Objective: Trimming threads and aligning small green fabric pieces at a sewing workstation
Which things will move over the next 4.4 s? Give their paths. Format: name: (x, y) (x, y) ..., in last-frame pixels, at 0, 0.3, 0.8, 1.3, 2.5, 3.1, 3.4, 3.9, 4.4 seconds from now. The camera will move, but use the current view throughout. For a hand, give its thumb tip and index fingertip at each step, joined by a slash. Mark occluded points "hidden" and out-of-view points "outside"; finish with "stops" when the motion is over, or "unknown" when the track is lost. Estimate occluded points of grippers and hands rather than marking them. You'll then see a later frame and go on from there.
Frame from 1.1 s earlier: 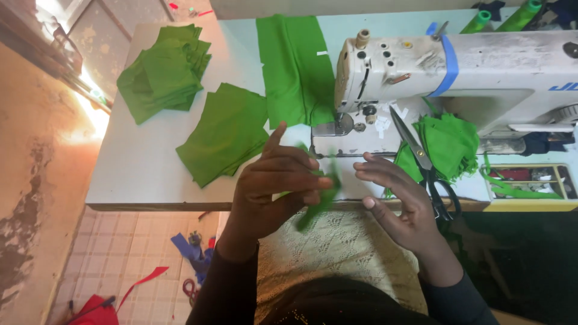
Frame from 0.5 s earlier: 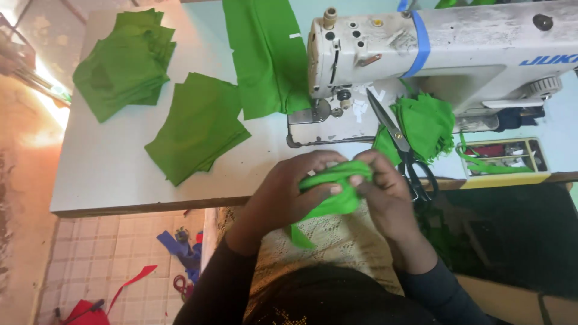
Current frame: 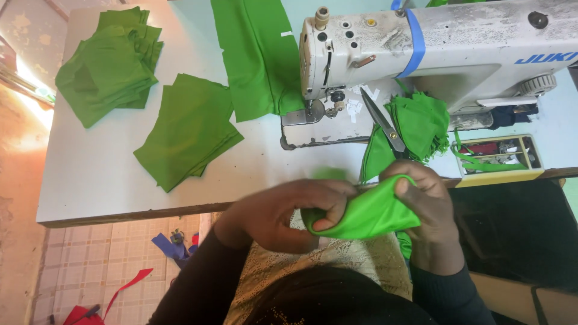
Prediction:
long green fabric panel: (366, 212) (365, 195) (355, 196) (292, 188) (316, 171) (316, 171) (316, 171) (316, 171) (310, 172)
small folded green fabric piece: hidden hidden hidden hidden (369, 157) (362, 177) (336, 155) (324, 151) (324, 147)
green fabric triangle: (377, 155) (377, 155) (377, 155) (377, 155) (374, 154) (365, 174) (385, 162) (393, 153) (393, 153)
left hand: (331, 239)/(320, 231) (336, 208)/(337, 194) (319, 180)/(333, 168) (258, 149)/(271, 143) (369, 164)/(365, 162) (369, 173)/(365, 162) (329, 149)/(326, 145) (314, 145)/(311, 142) (312, 136)/(309, 133)
right hand: (406, 184)/(393, 189) (410, 166)/(395, 172) (414, 152)/(405, 156) (309, 246)/(302, 246) (370, 182)/(380, 173) (370, 169)/(367, 169) (403, 153)/(402, 149) (336, 168)/(339, 159) (341, 170)/(330, 160)

